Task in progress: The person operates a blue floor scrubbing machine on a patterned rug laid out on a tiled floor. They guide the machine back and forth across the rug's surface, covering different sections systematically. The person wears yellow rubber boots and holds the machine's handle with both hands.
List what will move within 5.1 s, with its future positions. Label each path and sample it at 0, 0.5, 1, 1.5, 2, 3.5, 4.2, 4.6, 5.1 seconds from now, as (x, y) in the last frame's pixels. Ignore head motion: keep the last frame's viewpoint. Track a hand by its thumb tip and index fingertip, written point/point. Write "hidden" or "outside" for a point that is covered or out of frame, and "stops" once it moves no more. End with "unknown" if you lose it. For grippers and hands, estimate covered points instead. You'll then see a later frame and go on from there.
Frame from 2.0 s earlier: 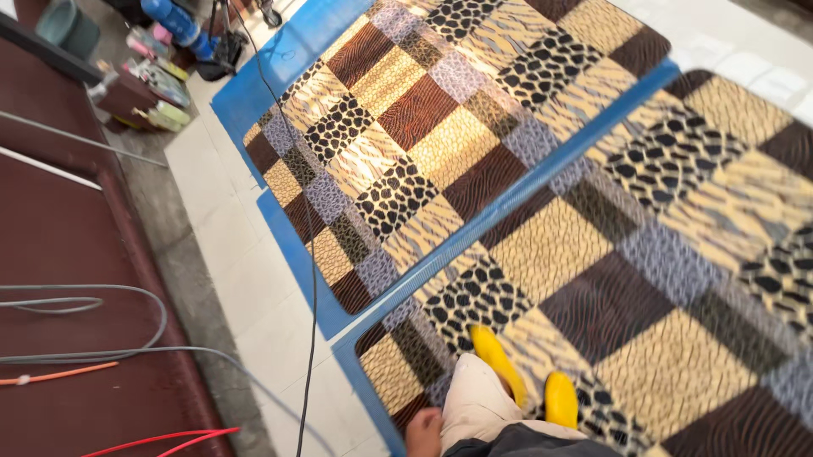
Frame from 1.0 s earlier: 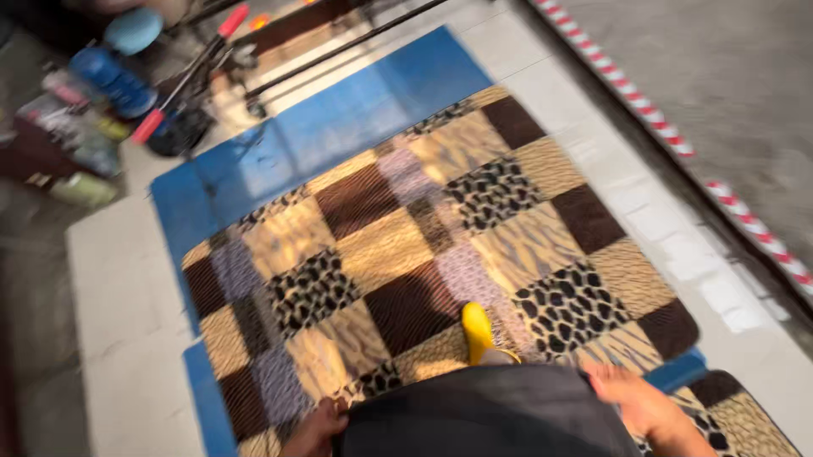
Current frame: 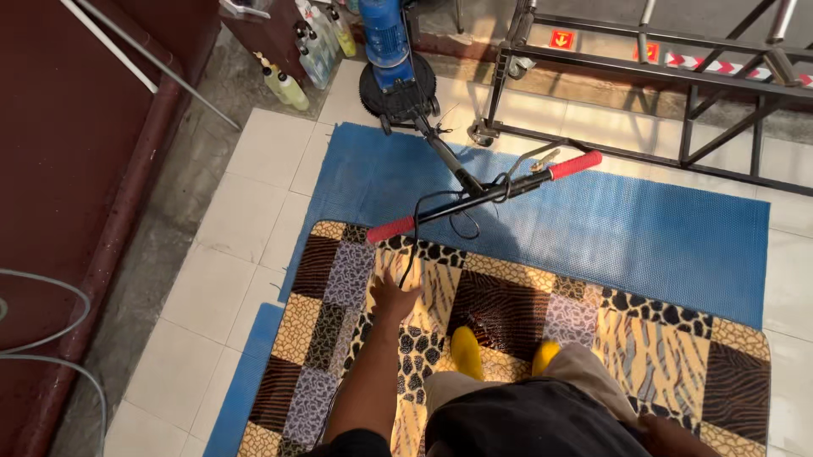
blue floor scrubbing machine: (396, 79) (429, 21) (422, 39) (382, 154) (339, 313) outside (481, 401) (485, 357) (426, 331)
left hand: (423, 286)/(402, 277) (392, 243)/(382, 245) (413, 256)/(408, 278) (455, 355)/(453, 375) outside outside outside outside outside
right hand: (621, 415)/(630, 405) (553, 194)/(539, 160) (569, 217)/(567, 208) (601, 269)/(589, 260) (609, 322)/(589, 318) (700, 388)/(677, 380) outside/(791, 412) (800, 401)/(754, 389) (706, 411)/(658, 392)

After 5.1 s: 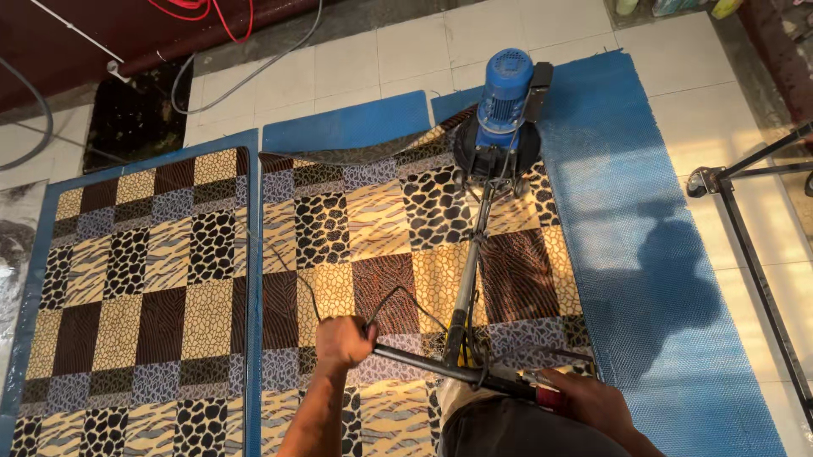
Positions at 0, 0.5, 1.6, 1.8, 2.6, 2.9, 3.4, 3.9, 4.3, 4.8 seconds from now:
blue floor scrubbing machine: (497, 140) (480, 110) (398, 211) (393, 200) (365, 125) (348, 122) (380, 105) (442, 93) (436, 113) (366, 136)
left hand: (377, 324)/(363, 339) (395, 285)/(378, 301) outside (332, 450)/outside (285, 307)/(278, 319) (246, 288)/(242, 298) (262, 260)/(254, 272) (332, 243)/(321, 249) (345, 297)/(337, 300) (310, 356)/(308, 360)
right hand: (546, 404)/(540, 365) (540, 364)/(542, 338) outside/(520, 450) (533, 450)/(507, 416) (460, 347)/(445, 314) (421, 350)/(411, 310) (412, 347)/(411, 316) (474, 333)/(471, 305) (504, 361)/(499, 340) (477, 381)/(472, 361)

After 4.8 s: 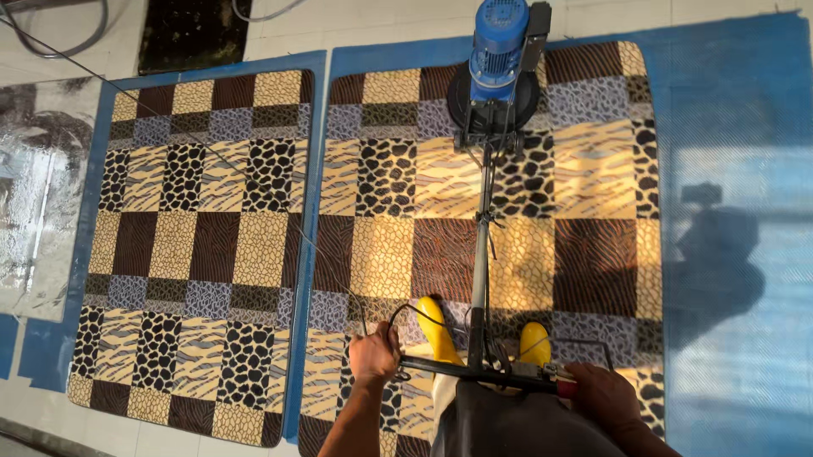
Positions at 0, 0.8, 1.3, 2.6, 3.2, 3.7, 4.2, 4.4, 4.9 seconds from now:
blue floor scrubbing machine: (493, 94) (317, 106) (290, 128) (553, 175) (638, 161) (621, 192) (529, 225) (480, 245) (330, 350)
left hand: (393, 328)/(387, 331) (279, 313)/(278, 322) (254, 340)/(251, 343) (337, 345)/(329, 344) (416, 275)/(401, 279) (422, 333)/(409, 330) (368, 417)/(361, 413) (351, 450)/(341, 450) outside
right hand: (570, 390)/(566, 368) (442, 338)/(441, 309) (439, 328)/(423, 306) outside/(520, 443) (552, 447)/(551, 414) outside/(563, 450) outside outside outside

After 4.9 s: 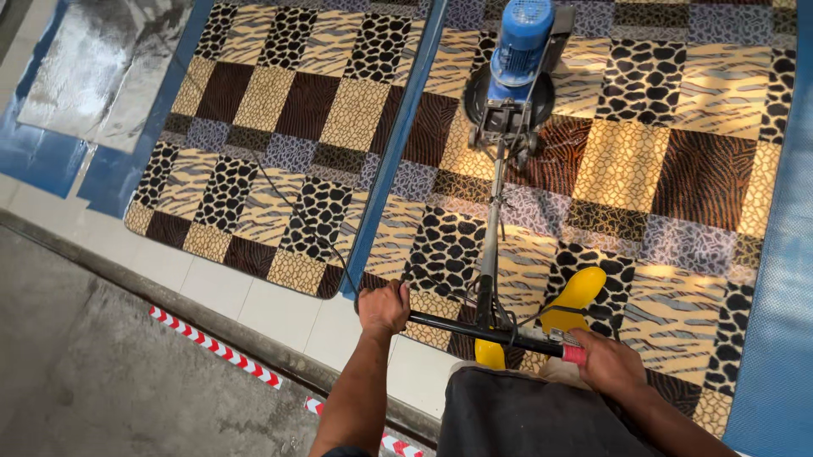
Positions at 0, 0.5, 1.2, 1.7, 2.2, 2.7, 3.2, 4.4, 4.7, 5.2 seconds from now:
blue floor scrubbing machine: (509, 94) (423, 128) (505, 139) (689, 150) outside outside outside (503, 115) (474, 161) (451, 248)
left hand: (405, 285)/(396, 294) (358, 335)/(353, 344) (357, 350)/(353, 357) (444, 314)/(428, 318) (528, 244)/(508, 245) (608, 193)/(584, 195) (552, 191)/(536, 192) (429, 324)/(416, 335) (404, 381)/(392, 395) outside
right hand: (586, 363)/(573, 333) (552, 372)/(538, 343) (594, 422)/(569, 379) (667, 454)/(653, 406) (699, 441)/(698, 407) (671, 385)/(680, 367) (633, 355)/(643, 351) (632, 354)/(609, 323) (616, 398)/(590, 366) outside

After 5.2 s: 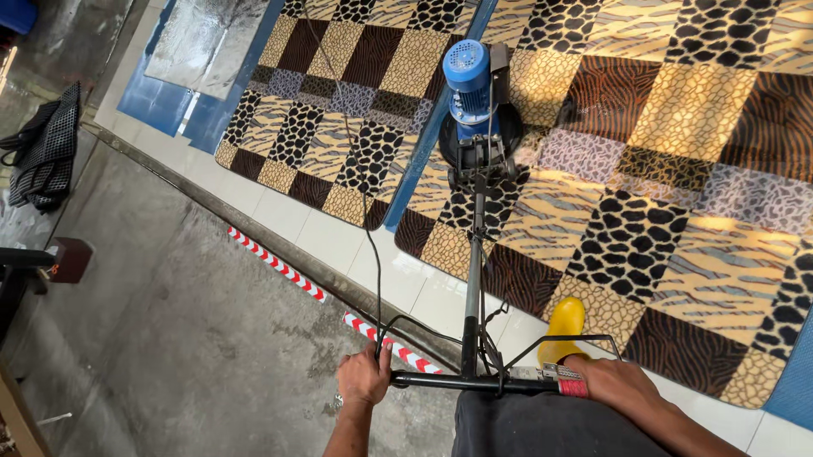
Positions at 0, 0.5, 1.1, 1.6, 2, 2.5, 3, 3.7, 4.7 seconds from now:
blue floor scrubbing machine: (478, 129) (489, 216) (655, 265) (811, 284) outside (796, 161) (637, 136) (439, 168) (488, 222)
left hand: (388, 343)/(378, 353) (349, 393)/(345, 399) (412, 352)/(400, 356) (507, 333)/(490, 331) (550, 304)/(533, 299) (504, 302)/(487, 304) (445, 309)/(434, 314) (365, 328)/(361, 334) (307, 376)/(299, 382)
right hand: (575, 382)/(571, 370) outside outside outside outside outside (585, 449)/(588, 423) (520, 419)/(520, 393) outside

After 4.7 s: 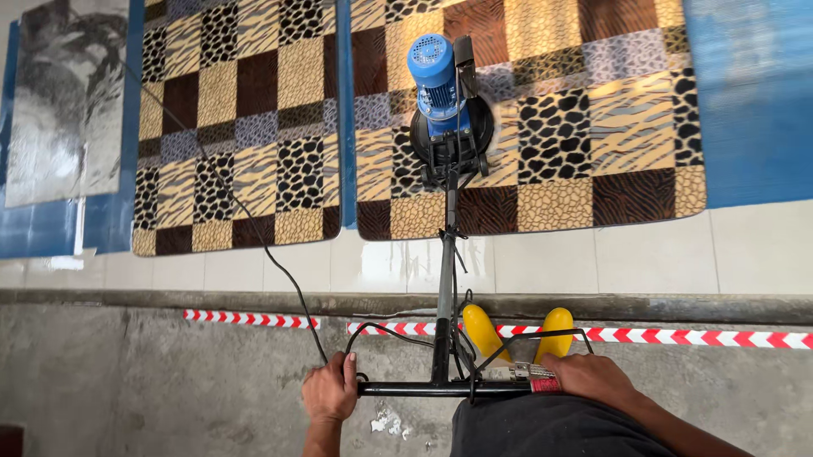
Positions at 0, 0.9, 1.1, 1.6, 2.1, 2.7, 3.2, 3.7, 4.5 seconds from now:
blue floor scrubbing machine: (448, 124) (720, 92) (763, 96) (754, 120) (596, 188) (451, 234) (383, 248) (339, 279) (431, 278)
left hand: (351, 354)/(345, 368) (490, 253)/(470, 260) (518, 247)/(494, 252) (522, 286)/(499, 288) (443, 361)/(426, 362) (394, 441)/(381, 450) outside outside outside
right hand: (548, 387)/(553, 369) (656, 394)/(662, 383) (662, 402)/(665, 389) (653, 439)/(660, 422) outside outside outside outside outside

